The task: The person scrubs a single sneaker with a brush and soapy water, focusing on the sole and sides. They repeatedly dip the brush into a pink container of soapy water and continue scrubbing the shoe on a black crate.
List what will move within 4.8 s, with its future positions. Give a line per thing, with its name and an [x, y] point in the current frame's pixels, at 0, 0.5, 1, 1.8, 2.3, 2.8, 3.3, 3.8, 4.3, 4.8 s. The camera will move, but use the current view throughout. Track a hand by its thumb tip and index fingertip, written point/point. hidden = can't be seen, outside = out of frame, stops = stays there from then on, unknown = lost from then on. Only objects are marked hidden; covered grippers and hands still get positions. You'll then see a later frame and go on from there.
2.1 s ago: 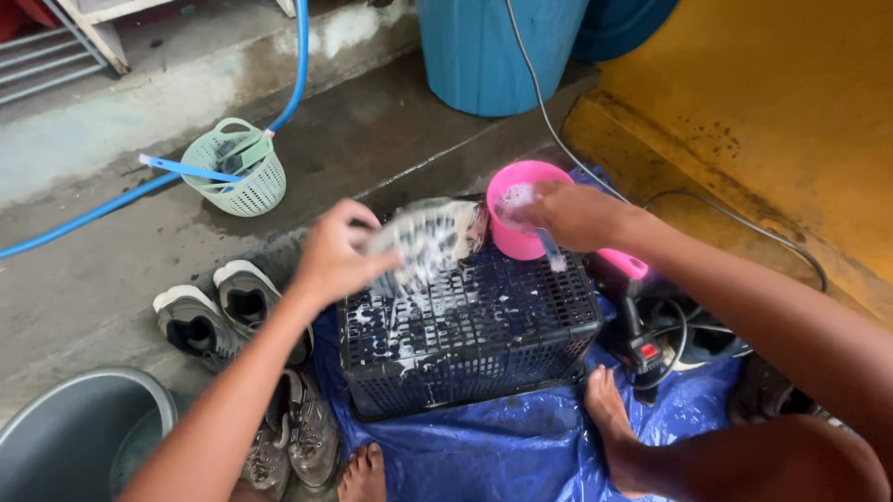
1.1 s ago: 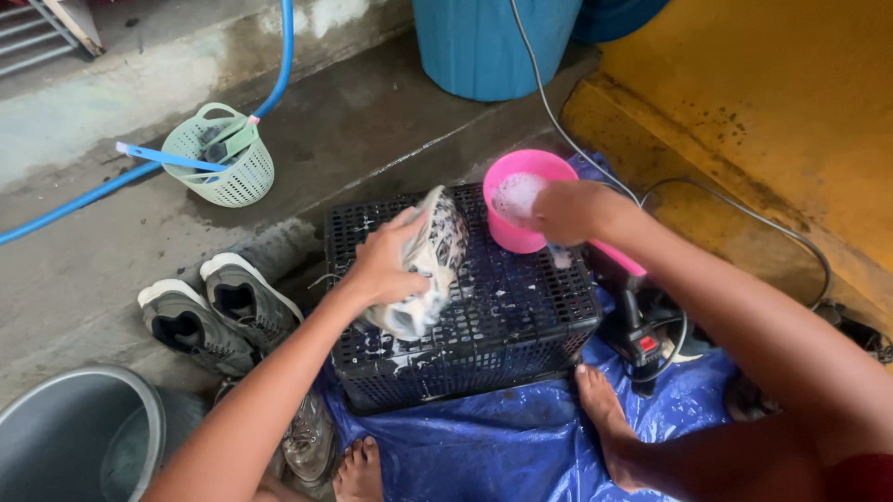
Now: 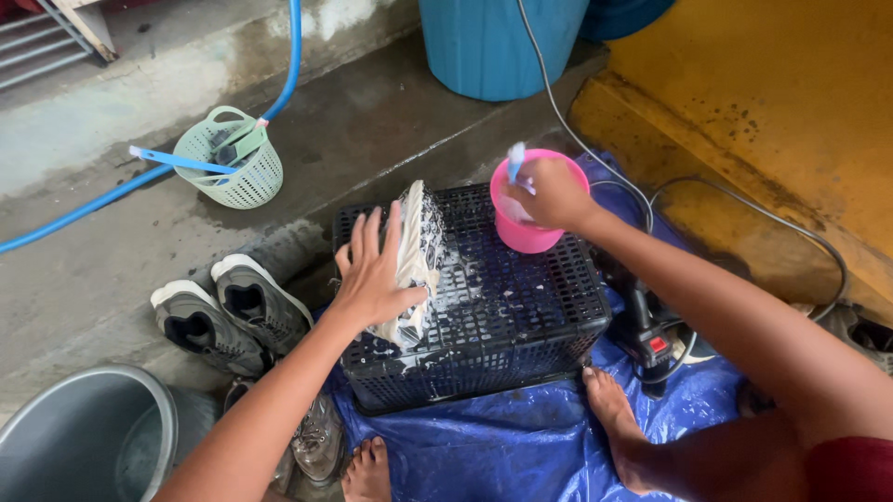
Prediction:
blue long-handled brush: [516, 170] [544, 145] [543, 161] [539, 193] [439, 256] [420, 222] [424, 220] [443, 251] [547, 172] [550, 150]
left hand: [422, 296]/[395, 201] [423, 287]/[398, 208] [427, 275]/[400, 201] [425, 281]/[397, 204] [421, 275]/[393, 201] [413, 266]/[393, 207] [418, 269]/[400, 208] [418, 276]/[400, 209] [408, 294]/[421, 215] [403, 291]/[418, 212]
right hand: [504, 192]/[518, 191] [523, 162]/[548, 165] [519, 154]/[534, 122] [606, 167]/[610, 175] [459, 295]/[453, 267] [430, 268]/[424, 234] [424, 266]/[432, 237] [461, 296]/[450, 269] [558, 97]/[497, 181] [539, 138]/[563, 156]

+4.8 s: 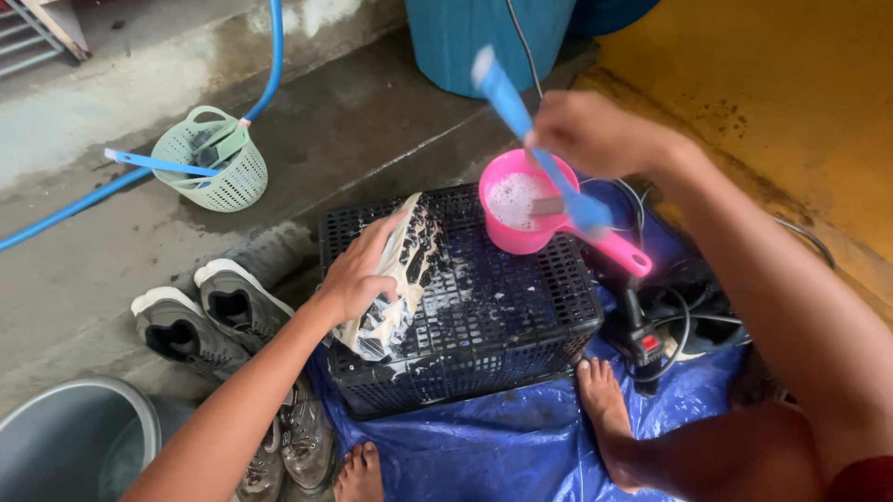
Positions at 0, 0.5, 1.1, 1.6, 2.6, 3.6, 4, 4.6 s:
blue long-handled brush: [541, 151] [593, 172] [501, 262] [499, 268] [494, 279] [504, 259] [498, 269] [507, 253]
right hand: [530, 137]/[554, 155] [530, 212]/[533, 200] [442, 259]/[430, 244] [429, 275]/[423, 260] [422, 283]/[414, 271] [434, 248]/[437, 235] [423, 264]/[423, 252] [438, 267]/[436, 256]

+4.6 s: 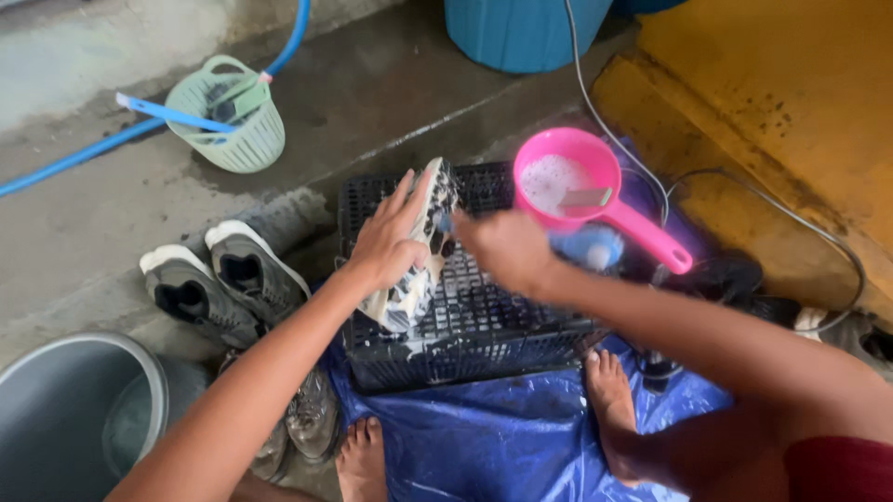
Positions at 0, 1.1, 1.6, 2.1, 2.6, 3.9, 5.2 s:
blue long-handled brush: [537, 237] [539, 229] [537, 251] [541, 236] [540, 247] [641, 174] [540, 240]
left hand: [423, 264]/[432, 170] [410, 273]/[444, 184] [415, 271]/[443, 182] [404, 270]/[444, 179] [405, 270]/[444, 187] [430, 262]/[442, 196] [423, 216]/[444, 188]
right hand: [464, 246]/[461, 234] [461, 238]/[456, 221] [458, 244]/[460, 234] [463, 232]/[467, 230] [459, 246]/[462, 241] [541, 178]/[553, 167] [454, 249]/[455, 239]

